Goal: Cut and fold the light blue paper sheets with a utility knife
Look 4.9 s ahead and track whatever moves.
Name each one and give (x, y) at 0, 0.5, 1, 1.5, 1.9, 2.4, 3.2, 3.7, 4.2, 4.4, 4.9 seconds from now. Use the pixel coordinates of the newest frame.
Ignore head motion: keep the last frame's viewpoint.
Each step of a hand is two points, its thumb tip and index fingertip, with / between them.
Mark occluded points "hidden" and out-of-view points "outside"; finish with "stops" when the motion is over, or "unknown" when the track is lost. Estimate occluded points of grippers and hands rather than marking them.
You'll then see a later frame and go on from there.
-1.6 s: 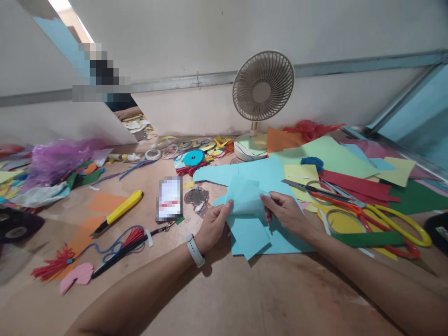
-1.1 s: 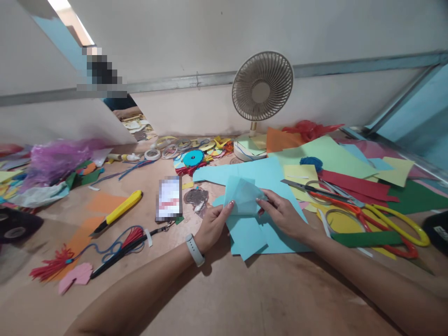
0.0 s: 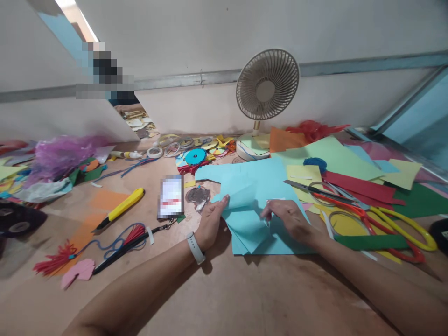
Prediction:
left hand: (230, 199)/(229, 218) (234, 200)/(233, 221) (235, 203)/(232, 222) (244, 211)/(239, 226) (233, 202)/(234, 218) (232, 201)/(229, 217) (230, 199)/(232, 215) (236, 203)/(230, 222) (234, 204)/(231, 221) (234, 203)/(231, 219) (240, 207)/(228, 225)
right hand: (265, 199)/(267, 218) (269, 197)/(269, 218) (260, 200)/(266, 212) (265, 197)/(274, 212) (264, 195)/(269, 208) (264, 197)/(266, 205) (256, 215)/(269, 218) (271, 199)/(278, 220) (264, 196)/(269, 205) (264, 196)/(268, 205) (262, 199)/(264, 206)

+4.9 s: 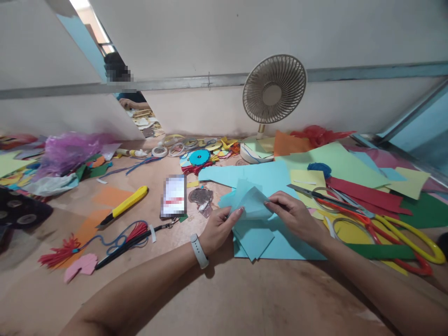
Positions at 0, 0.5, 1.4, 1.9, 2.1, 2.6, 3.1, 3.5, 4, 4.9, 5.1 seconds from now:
stack of small light blue paper pieces: (251, 214) (249, 210) (250, 210) (251, 215) (243, 230) (220, 173) (229, 198) (228, 181) (219, 185) stops
large light blue paper sheet: (283, 238) (283, 238) (283, 238) (283, 238) (283, 238) (283, 238) (283, 238) (283, 238) (297, 256) hidden hidden
left hand: (244, 209)/(231, 226) (236, 201)/(234, 218) (237, 201)/(235, 217) (234, 200)/(235, 222) (223, 190)/(238, 216) (213, 162)/(212, 161) (222, 188)/(222, 187) (226, 177)/(225, 176) (215, 182)/(213, 182) (267, 314)/(286, 277) (260, 321)/(278, 313)
right hand: (266, 202)/(267, 209) (267, 201)/(269, 210) (266, 208)/(275, 217) (278, 194)/(271, 207) (284, 205)/(264, 215) (280, 270)/(266, 227) (277, 260)/(265, 230) (277, 258)/(265, 231) unknown

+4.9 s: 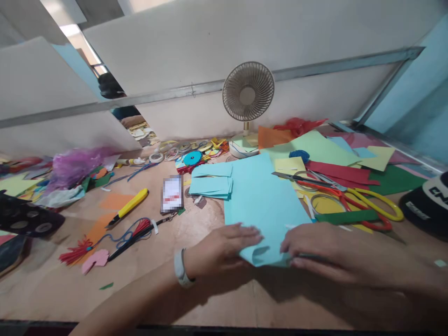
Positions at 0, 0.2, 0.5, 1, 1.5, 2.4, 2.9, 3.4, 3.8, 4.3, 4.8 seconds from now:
large light blue paper sheet: (265, 233) (279, 260) (266, 255) (255, 240) (239, 222) (245, 220) (248, 223) (248, 222) (252, 221) (254, 223) (242, 230)
left hand: (249, 269)/(263, 240) (244, 276)/(259, 270) (232, 277)/(246, 276) (223, 248)/(219, 260) (216, 227)/(214, 203) (243, 290)/(249, 240) (244, 289)/(249, 238) (243, 289)/(249, 238) (245, 285)/(249, 238) (245, 286)/(250, 239) (241, 259)/(249, 241)
right hand: (296, 263)/(281, 256) (302, 312)/(257, 251) (303, 229)/(286, 210) (330, 270)/(309, 259) (268, 217)/(283, 228) unknown

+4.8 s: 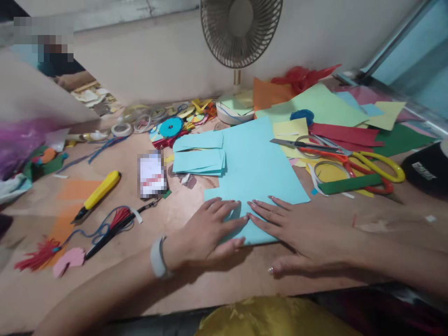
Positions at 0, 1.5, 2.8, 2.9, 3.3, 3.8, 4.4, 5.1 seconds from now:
large light blue paper sheet: (246, 217) (257, 213) (254, 216) (254, 217) (236, 219) (222, 216) (227, 215) (227, 217)
black utility knife: (300, 145) (300, 145) (300, 145) (300, 145) (300, 145) (303, 149) (278, 178) (284, 204)
left hand: (243, 242)/(249, 219) (257, 223)/(256, 210) (248, 240)/(236, 183) (248, 239)/(236, 182) (234, 193)/(220, 200) (216, 194)/(218, 195) (208, 206)/(224, 197) (236, 259)/(247, 206)
right hand: (274, 277)/(249, 218) (295, 311)/(264, 247) (270, 198)/(272, 187) (270, 199)/(273, 188) (282, 154)/(280, 143) (298, 155)/(302, 152) (282, 185)/(276, 179) (290, 207)/(283, 202)

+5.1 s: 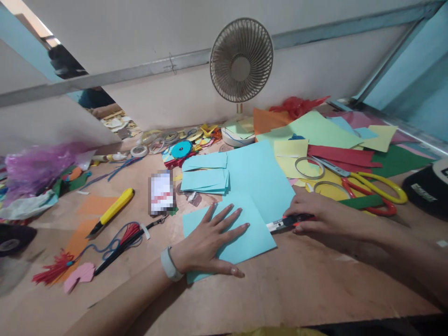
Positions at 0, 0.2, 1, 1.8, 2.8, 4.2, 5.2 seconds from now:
large light blue paper sheet: (230, 235) (223, 233) (224, 235) (223, 232) (225, 235) (234, 223) (242, 209)
black utility knife: (286, 224) (280, 212) (289, 222) (287, 229) (280, 236) (278, 232) (275, 223)
left hand: (238, 280)/(249, 225) (240, 265)/(244, 215) (244, 252)/(258, 231) (245, 253)/(258, 230) (243, 247)/(255, 228) (254, 232)/(262, 213) (241, 235)/(245, 206)
right hand: (291, 226)/(285, 222) (285, 215)/(277, 212) (295, 225)/(285, 218) (296, 232)/(284, 225) (290, 239)/(279, 232) (290, 233)/(277, 224) (285, 226)/(274, 221)

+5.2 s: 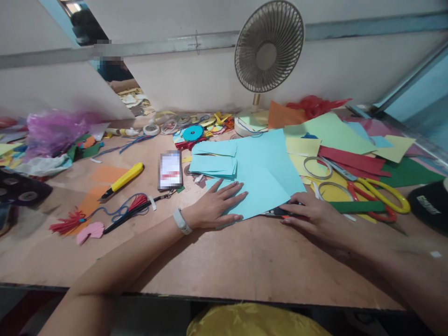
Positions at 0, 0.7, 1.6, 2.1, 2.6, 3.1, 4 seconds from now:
large light blue paper sheet: (246, 195) (246, 197) (248, 195) (247, 196) (247, 195) (248, 195) (257, 202)
black utility knife: (277, 212) (271, 214) (260, 221) (253, 221) (244, 226) (252, 216) (310, 163)
left hand: (242, 219)/(249, 193) (239, 212)/(248, 194) (239, 210)/(247, 194) (239, 211)/(247, 194) (239, 212)/(248, 195) (241, 222)/(248, 195) (251, 243)/(262, 210)
right hand: (285, 216)/(276, 211) (280, 219)/(270, 212) (269, 223)/(261, 217) (263, 224)/(255, 219) (255, 228)/(246, 224) (266, 218)/(253, 209) (272, 190)/(271, 186)

